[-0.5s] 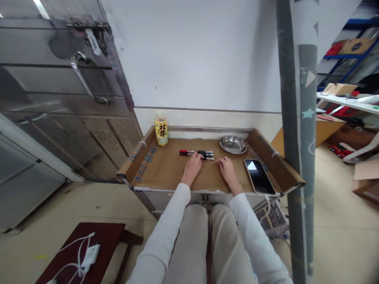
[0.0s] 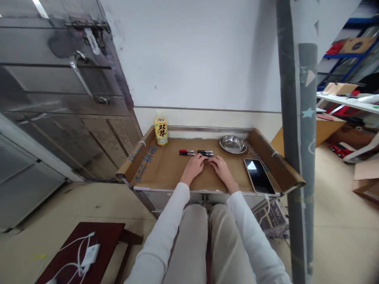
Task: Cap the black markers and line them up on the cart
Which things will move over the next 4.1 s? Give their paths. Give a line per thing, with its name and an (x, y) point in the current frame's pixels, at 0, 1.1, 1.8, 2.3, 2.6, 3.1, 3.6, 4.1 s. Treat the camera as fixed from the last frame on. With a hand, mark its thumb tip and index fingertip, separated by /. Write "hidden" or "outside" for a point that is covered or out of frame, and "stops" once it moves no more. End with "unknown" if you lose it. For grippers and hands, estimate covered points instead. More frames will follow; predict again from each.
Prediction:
black marker: (187, 154) (187, 154) (187, 154) (188, 155) (188, 155) (200, 155) stops
left hand: (203, 162)/(209, 159) (202, 158)/(203, 158) (199, 158)/(200, 159) (189, 157)/(190, 154) (188, 156)/(188, 154) (204, 158)/(203, 154) (198, 153)/(194, 146) (193, 151)/(189, 148)
right hand: (211, 162)/(206, 162) (209, 160)/(207, 159) (210, 159)/(210, 160) (213, 160)/(212, 158) (213, 158)/(212, 157) (207, 160)/(203, 155) (207, 161)/(203, 155) (208, 158)/(206, 157)

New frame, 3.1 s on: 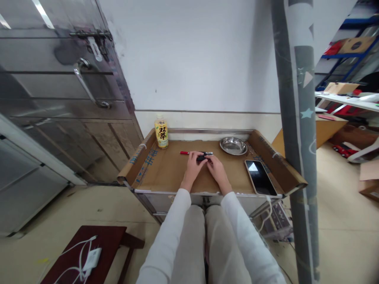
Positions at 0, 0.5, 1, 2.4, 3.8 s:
left hand: (205, 159)/(203, 156) (199, 155)/(194, 148) (193, 153)/(190, 150) (192, 153)/(191, 150) (204, 162)/(203, 161)

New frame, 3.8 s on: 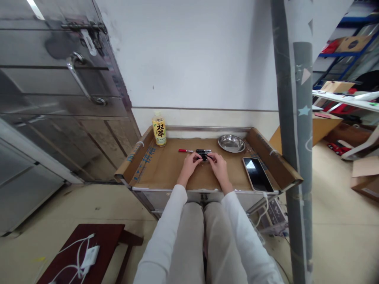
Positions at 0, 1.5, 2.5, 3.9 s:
left hand: (202, 159)/(202, 159) (196, 162)/(200, 157) (199, 161)/(199, 159) (188, 158)/(190, 150)

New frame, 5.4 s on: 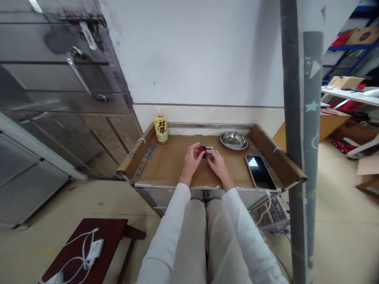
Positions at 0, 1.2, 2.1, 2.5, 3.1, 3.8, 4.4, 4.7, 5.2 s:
red marker: (204, 151) (205, 158) (206, 160) stops
left hand: (203, 152)/(200, 144) (198, 155)/(201, 154) (201, 160)/(203, 159) (203, 161)/(203, 160) (192, 154)/(193, 152) (190, 156)/(190, 150) (194, 157)/(194, 153) (201, 160)/(203, 159) (203, 159)/(203, 158)
right hand: (208, 157)/(205, 152) (213, 153)/(208, 152) (209, 160)/(208, 159) (212, 159)/(211, 160) (219, 157)/(217, 152) (217, 159)/(216, 153) (217, 159)/(217, 155) (216, 158)/(215, 155) (212, 161)/(212, 160)

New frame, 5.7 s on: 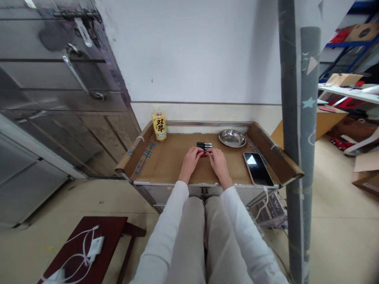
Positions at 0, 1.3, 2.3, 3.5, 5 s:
red marker: (205, 153) (204, 157) (185, 149) stops
left hand: (202, 153)/(203, 152) (206, 159)/(205, 157) (187, 150)/(188, 150) (200, 155)/(202, 155) (207, 158)/(206, 156)

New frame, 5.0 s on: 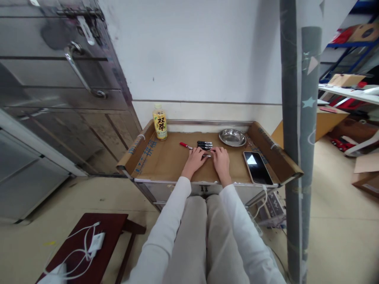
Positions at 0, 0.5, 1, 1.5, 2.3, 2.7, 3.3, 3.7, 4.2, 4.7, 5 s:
black marker: (205, 155) (201, 152) (183, 150) (185, 149) stops
left hand: (207, 157)/(207, 155) (204, 152)/(205, 151) (188, 149)/(188, 148) (190, 152)/(191, 149) (192, 152)/(193, 148) (193, 151)/(195, 149) (198, 153)/(200, 151) (201, 153)/(201, 153) (203, 155)/(204, 154) (201, 153)/(206, 147) (205, 156)/(205, 153)
right hand: (214, 151)/(212, 151) (209, 153)/(208, 148) (208, 155)/(212, 140) (209, 155)/(211, 142) (210, 155)/(208, 148) (211, 155)/(208, 149) (211, 155)/(209, 152) (210, 154)/(209, 153) (207, 154)/(206, 154) (210, 152)/(209, 152) (214, 152)/(212, 152)

